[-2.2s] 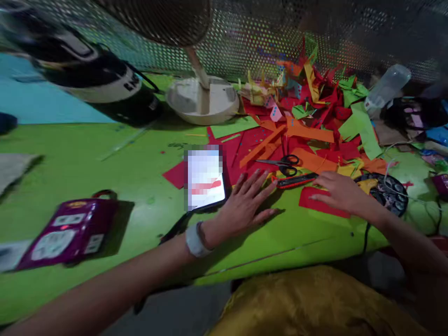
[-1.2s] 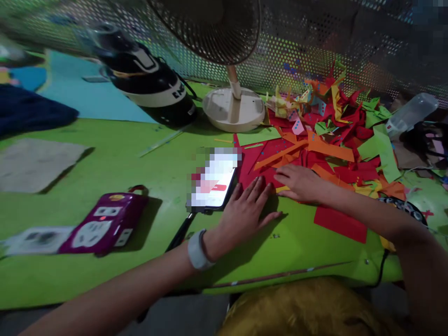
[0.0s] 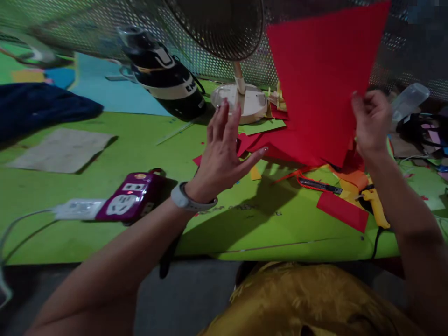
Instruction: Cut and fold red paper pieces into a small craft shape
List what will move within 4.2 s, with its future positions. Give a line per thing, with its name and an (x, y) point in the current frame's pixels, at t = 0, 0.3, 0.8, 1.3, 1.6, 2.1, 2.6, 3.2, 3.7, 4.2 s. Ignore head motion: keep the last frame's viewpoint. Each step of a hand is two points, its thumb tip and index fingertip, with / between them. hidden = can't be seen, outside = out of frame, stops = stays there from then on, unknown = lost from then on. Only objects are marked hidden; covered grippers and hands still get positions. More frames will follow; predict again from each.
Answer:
large red paper sheet: (324, 82) (378, 66) (288, 158) (291, 170) (283, 182) (286, 156) (295, 175) (286, 180) (285, 174) (285, 173)
left hand: (266, 151)/(241, 107) (260, 159)/(244, 110) (264, 182)/(275, 178) (273, 198)/(289, 193) (246, 197)/(271, 188) (245, 128)/(247, 121) (262, 185)/(268, 155) (272, 193)/(266, 202) (276, 188)/(267, 192) (278, 184)/(270, 187)
right hand: (352, 92)/(352, 108) (376, 96)/(366, 98) (316, 187)/(309, 164) (331, 181)/(314, 166) (350, 183)/(326, 180) (345, 197)/(333, 195) (308, 219)/(302, 218) (302, 231)/(298, 204) (297, 237)/(297, 205) (293, 248)/(293, 207)

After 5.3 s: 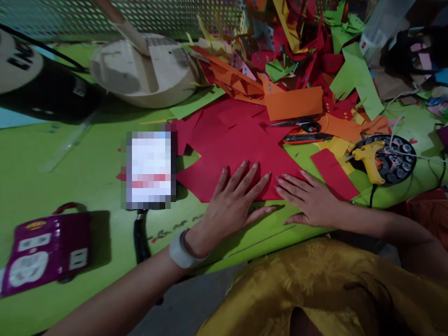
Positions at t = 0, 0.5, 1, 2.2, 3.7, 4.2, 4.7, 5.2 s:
large red paper sheet: (242, 166) (245, 168) (244, 168) (262, 167) (261, 178) (256, 183) (259, 178) (260, 179)
left hand: (270, 206)/(272, 173) (272, 214)/(271, 175) (271, 213)/(272, 175) (230, 209)/(237, 209) (241, 203)/(244, 177) (224, 175)/(217, 155) (229, 173)/(226, 168) (235, 176)/(230, 168)
right hand: (284, 225)/(274, 190) (273, 229)/(269, 191) (285, 235)/(280, 191) (317, 194)/(298, 190) (289, 204)/(272, 186) (288, 206)/(270, 191) (297, 164)/(293, 149) (301, 156)/(305, 162)

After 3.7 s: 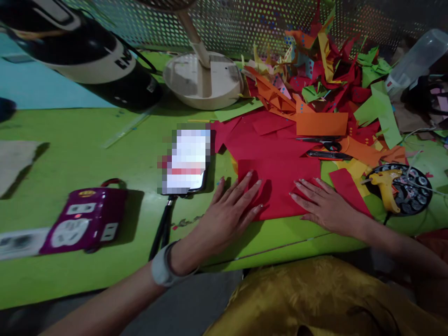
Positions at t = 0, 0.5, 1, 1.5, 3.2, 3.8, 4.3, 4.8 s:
large red paper sheet: (279, 187) (275, 190) (281, 186) (283, 187) (285, 196) (275, 193) (279, 191) (274, 189)
left hand: (257, 207)/(265, 183) (251, 178)/(246, 159) (260, 177)/(253, 172) (263, 181)/(257, 173) (250, 183)/(241, 193) (249, 183)/(259, 169) (288, 201)/(287, 175) (285, 205)/(283, 177)
right hand: (300, 217)/(288, 196) (299, 219)/(285, 200) (319, 179)/(314, 165) (324, 172)/(323, 178) (314, 174)/(323, 177) (308, 175)/(308, 163) (311, 173)/(314, 158) (279, 205)/(278, 178)

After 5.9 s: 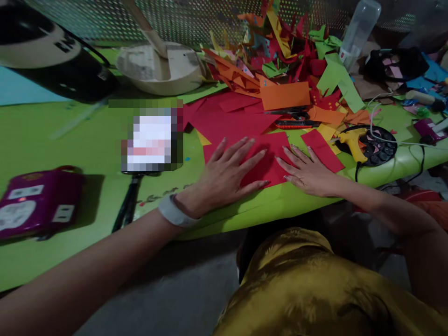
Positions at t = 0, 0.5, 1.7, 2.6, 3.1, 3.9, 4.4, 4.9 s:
large red paper sheet: (249, 162) (246, 162) (247, 166) (247, 158) (230, 105) (242, 135) stops
orange and black utility knife: (298, 124) (298, 124) (298, 124) (298, 124) (308, 123) (329, 121) (336, 136) (323, 147)
left hand: (263, 181)/(267, 153) (246, 188)/(279, 184) (199, 209)/(217, 186) (228, 192)/(259, 179) (199, 157)/(215, 124) (251, 167)/(255, 143) (252, 166)/(255, 140) (257, 167)/(255, 141)
right hand: (285, 177)/(274, 159) (285, 178)/(273, 160) (293, 178)/(281, 159) (335, 118)/(331, 118) (300, 131)/(295, 124) (333, 108)/(330, 112) (341, 142)/(331, 131) (319, 148)/(318, 150)

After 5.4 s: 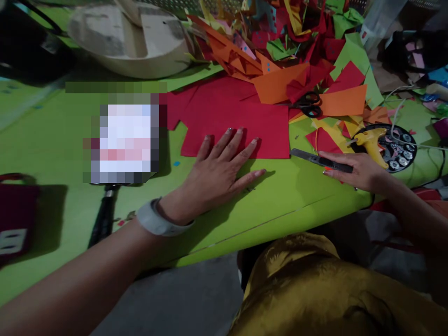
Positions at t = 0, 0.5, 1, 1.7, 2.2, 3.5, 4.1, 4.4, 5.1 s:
orange and black utility knife: (329, 163) (328, 163) (321, 163) (311, 163) (308, 152) (300, 158) (302, 153) (306, 152) (297, 156)
right hand: (327, 172)/(316, 154) (326, 172)/(316, 153) (315, 170)/(305, 151) (308, 169)/(300, 155) (314, 158)/(306, 148) (301, 163)/(293, 154) (310, 156)/(302, 149) (310, 155)/(304, 146) (300, 161)/(294, 155)

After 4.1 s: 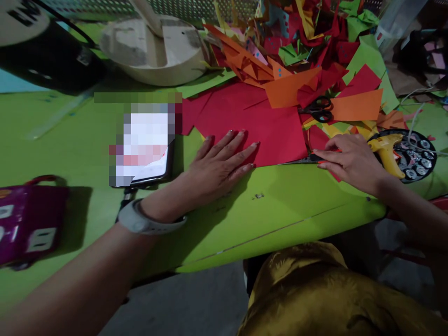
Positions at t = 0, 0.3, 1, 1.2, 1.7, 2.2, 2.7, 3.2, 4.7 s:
large red paper sheet: (254, 135) (255, 134) (257, 136) (257, 136) (258, 137) (264, 135) (262, 134) (262, 130) (262, 136)
orange and black utility knife: (312, 160) (316, 158) (307, 162) (303, 162) (306, 162) (300, 164) (291, 162) (283, 165) (285, 181)
left hand: (247, 165)/(257, 144) (249, 165)/(258, 144) (253, 165)/(261, 146) (254, 166)/(262, 146) (242, 155)/(251, 137) (232, 158)/(249, 143) (234, 157)/(251, 142) (233, 155)/(248, 137) (246, 169)/(257, 149)
right hand: (319, 163)/(312, 154) (320, 161)/(313, 152) (310, 167)/(303, 161) (307, 168)/(300, 159) (309, 166)/(303, 159) (301, 169)/(296, 160) (294, 167)/(288, 159) (286, 169)/(279, 162) (295, 187)/(282, 178)

